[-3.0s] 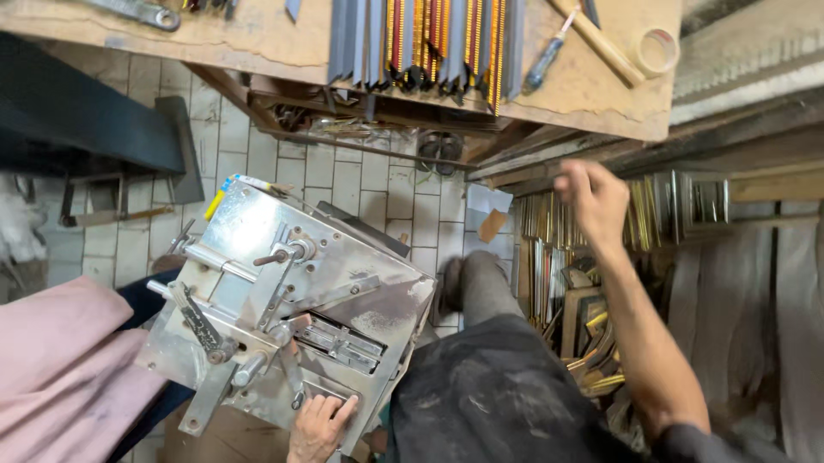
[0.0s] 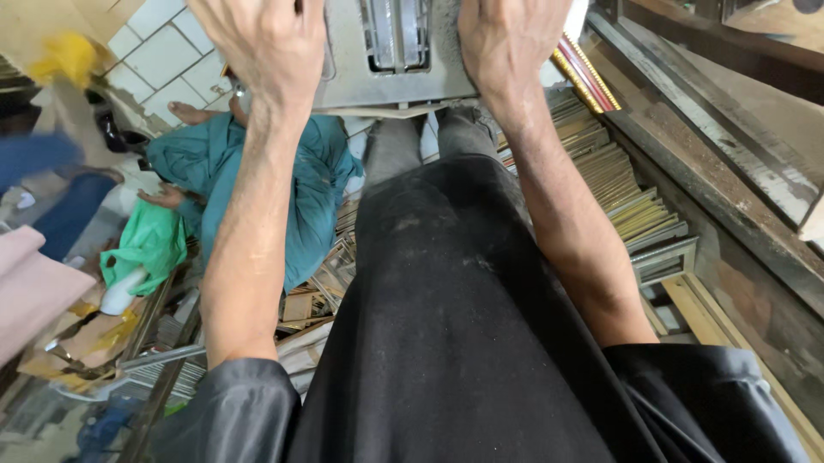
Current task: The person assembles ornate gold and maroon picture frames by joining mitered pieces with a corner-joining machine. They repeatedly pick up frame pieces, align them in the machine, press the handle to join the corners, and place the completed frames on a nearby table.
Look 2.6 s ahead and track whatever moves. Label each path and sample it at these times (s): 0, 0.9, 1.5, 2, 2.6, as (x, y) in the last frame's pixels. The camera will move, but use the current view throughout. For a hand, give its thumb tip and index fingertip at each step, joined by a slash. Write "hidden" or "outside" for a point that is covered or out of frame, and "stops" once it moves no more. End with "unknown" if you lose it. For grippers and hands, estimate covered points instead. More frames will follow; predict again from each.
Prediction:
short gold and maroon frame piece: hidden (242, 57) outside (274, 46) (274, 46)
long gold and maroon frame piece: hidden (578, 32) outside outside outside

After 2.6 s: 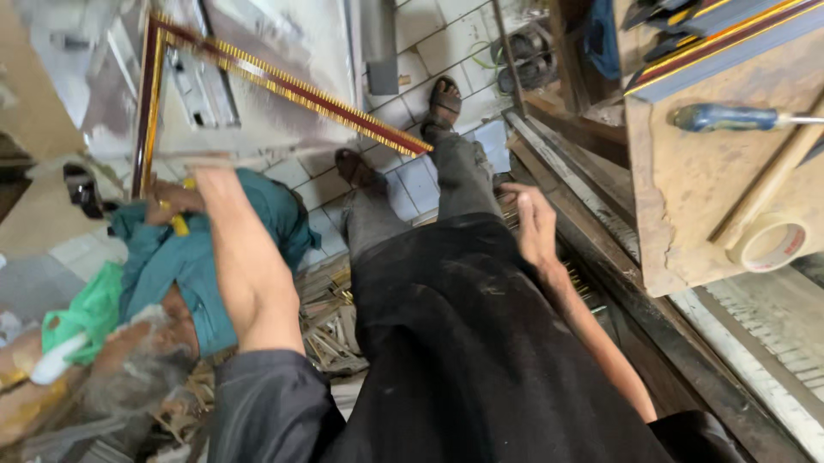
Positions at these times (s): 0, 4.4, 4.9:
left hand: (156, 93)/(172, 66) (220, 101)/(236, 84) (353, 163)/(373, 146)
right hand: (525, 192)/(507, 186) outside outside

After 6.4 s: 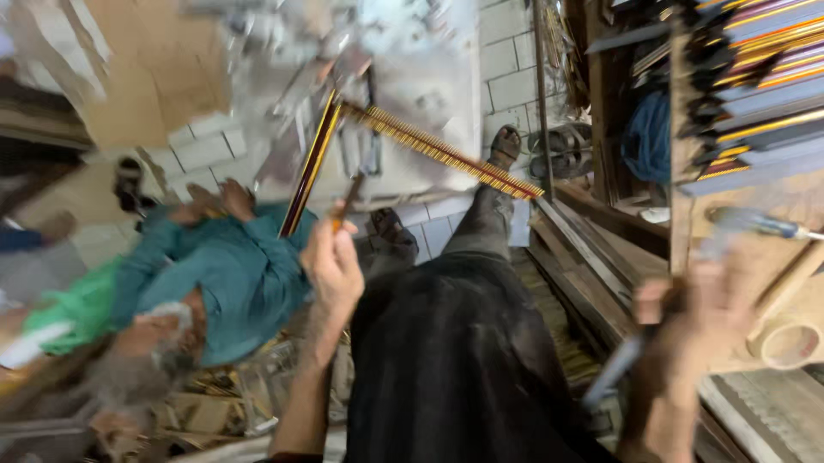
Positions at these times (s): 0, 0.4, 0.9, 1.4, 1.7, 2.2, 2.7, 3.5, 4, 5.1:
short gold and maroon frame piece: (313, 165) (313, 165) (313, 165) (313, 165) (313, 165) (313, 165) (313, 165) (424, 123) (425, 114) (411, 116)
long gold and maroon frame piece: (444, 152) (444, 152) (444, 152) (444, 152) (444, 152) (444, 152) (444, 152) (412, 271) (402, 241) (396, 250)
short gold and maroon frame piece: (348, 203) (250, 143) (276, 123) (286, 113) (282, 131) (275, 121) (277, 107) (254, 290) (256, 253) (251, 275)
long gold and maroon frame piece: (659, 322) (397, 174) (405, 174) (409, 124) (412, 133) (397, 128) (407, 114) (270, 164) (270, 141) (260, 161)
left hand: (342, 225)/(335, 197) (240, 187)/(233, 161) (295, 115)/(285, 101) (303, 114)/(292, 92) (303, 111)/(295, 97) (298, 115)/(285, 98) (319, 106)/(310, 77) (263, 194)/(261, 166) (304, 113)/(293, 90) (299, 114)/(286, 96)
right hand: (694, 268)/(717, 245) (389, 170)/(359, 139) (400, 175)/(390, 147) (388, 109)/(379, 88) (390, 117)/(381, 98) (374, 113)/(381, 110) (381, 96)/(389, 85) (405, 156)/(396, 130) (395, 118)/(379, 91) (373, 117)/(371, 102)

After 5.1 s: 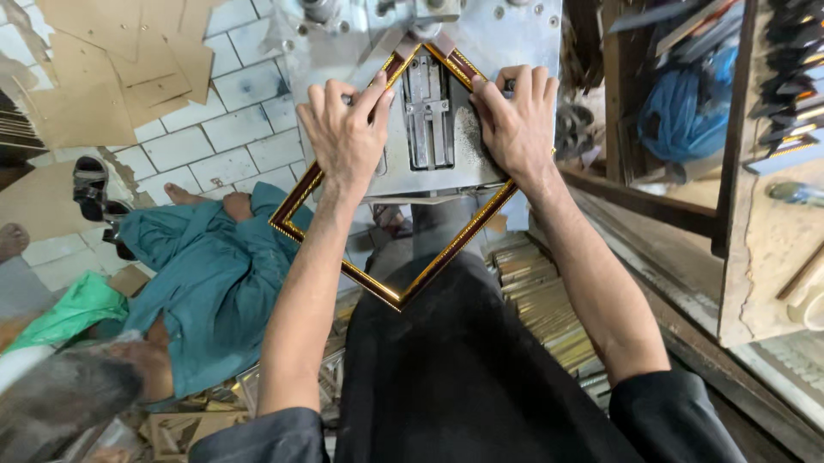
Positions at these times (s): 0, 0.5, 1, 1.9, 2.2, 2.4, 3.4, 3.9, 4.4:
short gold and maroon frame piece: (479, 87) (504, 146) (342, 320) (356, 225) (351, 239) (353, 250) (528, 201) hidden hidden
long gold and maroon frame piece: (470, 231) (440, 268) (330, 204) (350, 117) (351, 117) (360, 111) (645, 95) hidden hidden
short gold and maroon frame piece: (337, 265) (302, 250) (482, 145) (496, 75) (507, 84) (503, 72) (783, 157) hidden hidden
long gold and maroon frame piece: (345, 135) (357, 123) (481, 268) (477, 207) (482, 211) (490, 214) (618, 232) hidden hidden
left hand: (392, 81)/(382, 59) (346, 284)/(352, 272) (408, 101)/(397, 85) (400, 79)/(395, 52) (399, 77)/(393, 54) (402, 80)/(396, 57) (509, 151)/(476, 107) outside outside
right hand: (476, 86)/(479, 68) (453, 139)/(458, 100) (445, 290)/(444, 305) (500, 89)/(490, 60) (498, 87)/(492, 62) (500, 87)/(495, 61) (625, 232)/(616, 211) unknown

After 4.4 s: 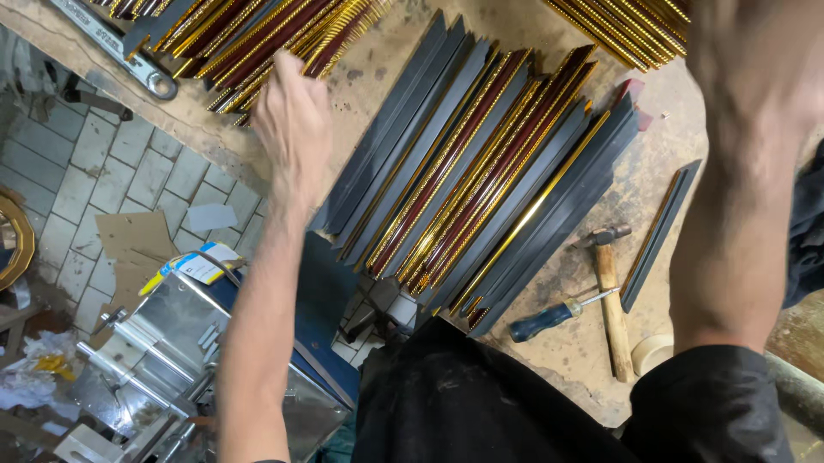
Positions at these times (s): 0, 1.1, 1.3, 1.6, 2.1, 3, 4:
short gold and maroon frame piece: (332, 41) outside outside outside outside (133, 458) hidden
long gold and maroon frame piece: hidden (287, 431) (256, 410) (241, 388) (246, 387) (225, 399) (536, 152)
left hand: (316, 83)/(299, 70) outside outside outside (156, 455)/(134, 455) (149, 462)/(131, 460) (304, 76)/(266, 21)

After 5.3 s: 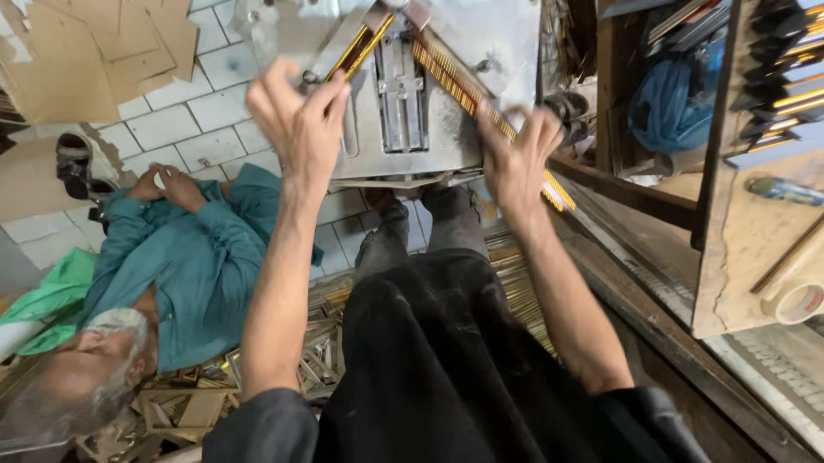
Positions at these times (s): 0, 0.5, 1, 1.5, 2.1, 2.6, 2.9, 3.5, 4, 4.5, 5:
short gold and maroon frame piece: hidden hidden hidden hidden hidden hidden outside (444, 106) (447, 67) (445, 61) (438, 48)
long gold and maroon frame piece: outside outside outside outside outside outside outside (426, 273) (427, 214) (428, 205) (425, 205)
short gold and maroon frame piece: (348, 64) (335, 84) (332, 64) (340, 75) (347, 225) (496, 193) (528, 237) (245, 360) (291, 234) stops
long gold and maroon frame piece: (492, 122) (479, 100) (486, 81) (484, 91) (475, 194) (588, 146) (687, 243) (225, 197) (294, 100) (293, 106) (289, 92)
left hand: (346, 94)/(340, 85) (352, 86)/(344, 63) (355, 70)/(347, 46) (355, 74)/(349, 57) (437, 172)/(452, 155) (591, 122)/(596, 103) (655, 212)/(678, 184) (252, 215)/(213, 195) (327, 85)/(322, 53) (335, 65)/(322, 39) (335, 54)/(322, 33)
right hand: (481, 120)/(476, 95) (448, 79)/(442, 50) (443, 62)/(454, 50) (434, 66)/(443, 45) (550, 213)/(584, 180) outside (716, 193)/(709, 181) (494, 181)/(484, 147) (449, 80)/(438, 51) (443, 65)/(429, 36) (431, 58)/(428, 37)

